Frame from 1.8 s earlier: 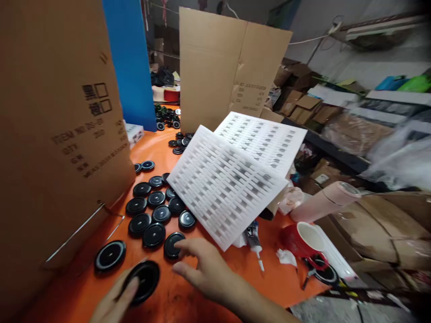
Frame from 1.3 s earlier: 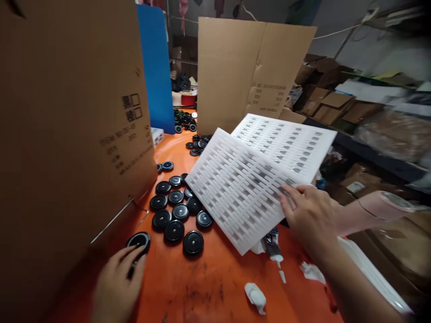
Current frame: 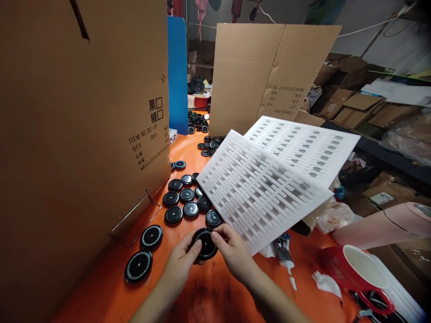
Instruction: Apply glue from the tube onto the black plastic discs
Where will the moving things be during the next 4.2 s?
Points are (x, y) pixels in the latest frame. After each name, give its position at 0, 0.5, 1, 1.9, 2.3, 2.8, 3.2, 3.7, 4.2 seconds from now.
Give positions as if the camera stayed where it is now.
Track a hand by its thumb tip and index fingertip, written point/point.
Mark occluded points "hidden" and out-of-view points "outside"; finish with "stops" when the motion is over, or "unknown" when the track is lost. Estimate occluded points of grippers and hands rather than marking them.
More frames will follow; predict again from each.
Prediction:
black plastic disc: (204, 244) (174, 237) stops
black plastic disc: (173, 215) (173, 215) (172, 212) (222, 238) (221, 239) (191, 226) (175, 218) stops
black plastic disc: (171, 198) (171, 198) (171, 198) (171, 198) (171, 198) (171, 198) (169, 197) (168, 195) (227, 226)
thin silver ring: (204, 244) (174, 235) stops
thin silver ring: hidden hidden hidden (272, 210) (220, 239) (191, 226) (175, 217) stops
left hand: (204, 240)/(206, 231) (169, 220)/(168, 216) (176, 211)/(171, 209) (223, 242)/(219, 222) (221, 240)/(220, 226) (190, 222)/(191, 213) unknown
right hand: (213, 234)/(211, 237) (262, 220)/(259, 214) (303, 190)/(305, 190) (277, 209)/(277, 214) (229, 232)/(230, 234) (218, 233)/(215, 227) (311, 200)/(308, 197) (316, 189)/(312, 190) (235, 224)/(236, 231)

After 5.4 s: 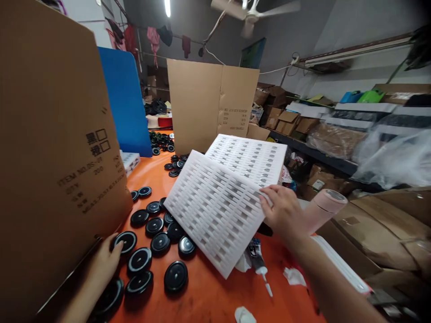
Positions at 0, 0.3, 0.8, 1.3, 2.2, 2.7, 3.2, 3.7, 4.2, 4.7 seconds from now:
black plastic disc: (139, 218) (139, 218) (141, 214) (171, 236) (138, 222) (135, 221) (131, 221) stops
black plastic disc: (154, 208) (154, 208) (154, 208) (154, 208) (154, 208) (155, 206) (167, 220) (166, 223) (145, 205) hidden
left hand: (123, 237)/(122, 231) (129, 232)/(132, 224) (144, 210)/(141, 208) (172, 234)/(173, 224) (129, 218)/(127, 208) (156, 202)/(153, 199) (164, 219)/(168, 214) (165, 223)/(170, 217) (145, 199)/(143, 198) (167, 202)/(163, 202)
right hand: (264, 197)/(262, 191) (257, 191)/(261, 190) (265, 202)/(267, 198) (179, 225)/(178, 232) (239, 193)/(240, 196) (233, 192)/(235, 198) (176, 214)/(178, 222) (173, 220)/(177, 232) (236, 192)/(233, 191) (242, 187)/(239, 188)

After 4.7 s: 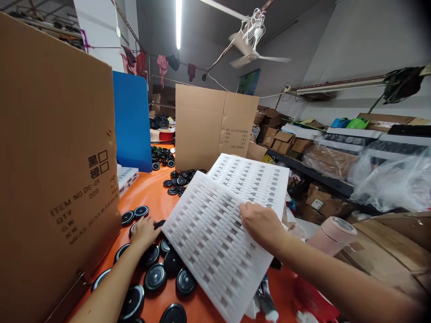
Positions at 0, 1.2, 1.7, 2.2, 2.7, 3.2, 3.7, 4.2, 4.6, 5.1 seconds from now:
black plastic disc: (159, 224) (182, 268) (148, 235) stops
black plastic disc: (150, 255) (150, 255) (150, 255) (144, 256) (187, 283) (179, 288) (136, 264) stops
black plastic disc: (155, 278) (155, 278) (155, 278) (155, 278) (155, 278) (155, 278) (155, 278) (155, 277) (177, 288) (163, 279)
thin silver ring: hidden hidden hidden hidden hidden hidden hidden (227, 230) (176, 287) (163, 279)
left hand: (163, 226)/(158, 226) (175, 262)/(179, 251) (148, 236)/(148, 233) (151, 249)/(145, 249) (186, 282)/(187, 265) (181, 289)/(184, 272) (137, 259)/(138, 253) (159, 272)/(155, 270) (179, 283)/(180, 266) (163, 277)/(161, 265)
right hand: (247, 215)/(244, 215) (192, 270)/(190, 278) (229, 256)/(225, 254) (237, 227)/(240, 231) (199, 271)/(199, 281) (188, 278)/(191, 288) (245, 217)/(247, 216) (235, 227)/(232, 230) (187, 271)/(184, 278) (195, 267)/(193, 258)

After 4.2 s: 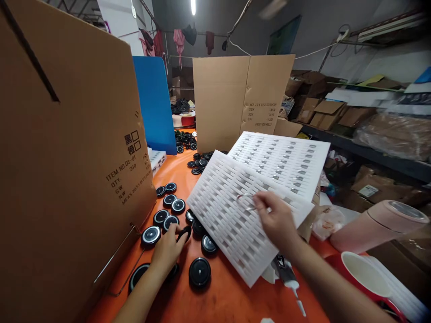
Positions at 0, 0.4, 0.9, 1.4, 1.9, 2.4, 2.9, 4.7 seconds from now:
black plastic disc: (184, 234) (201, 243) (190, 237) (178, 234) stops
black plastic disc: (199, 273) (199, 273) (199, 273) (199, 273) (200, 276) (200, 265) (193, 260) (186, 257)
thin silver ring: (246, 202) (201, 243) (190, 237) (178, 234) stops
thin silver ring: hidden hidden hidden hidden (232, 227) (200, 265) (193, 260) (186, 256)
left hand: (187, 232)/(184, 230) (203, 240)/(204, 230) (191, 236)/(189, 228) (172, 235)/(174, 233) (204, 279)/(202, 263) (202, 260)/(200, 250) (194, 255)/(196, 245) unknown
right hand: (254, 199)/(251, 202) (210, 233)/(208, 238) (216, 230)/(214, 224) (270, 183)/(268, 185) (241, 221)/(241, 226) (209, 253)/(207, 262) (213, 246)/(213, 245) (222, 219)/(224, 219)

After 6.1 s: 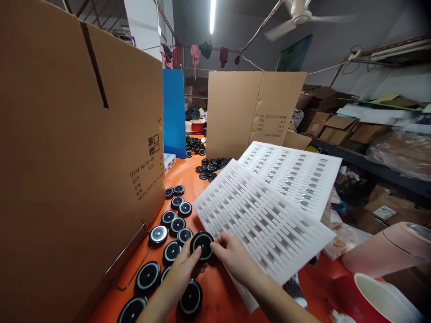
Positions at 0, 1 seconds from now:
right hand: (213, 243)/(217, 250) (268, 189)/(266, 190)

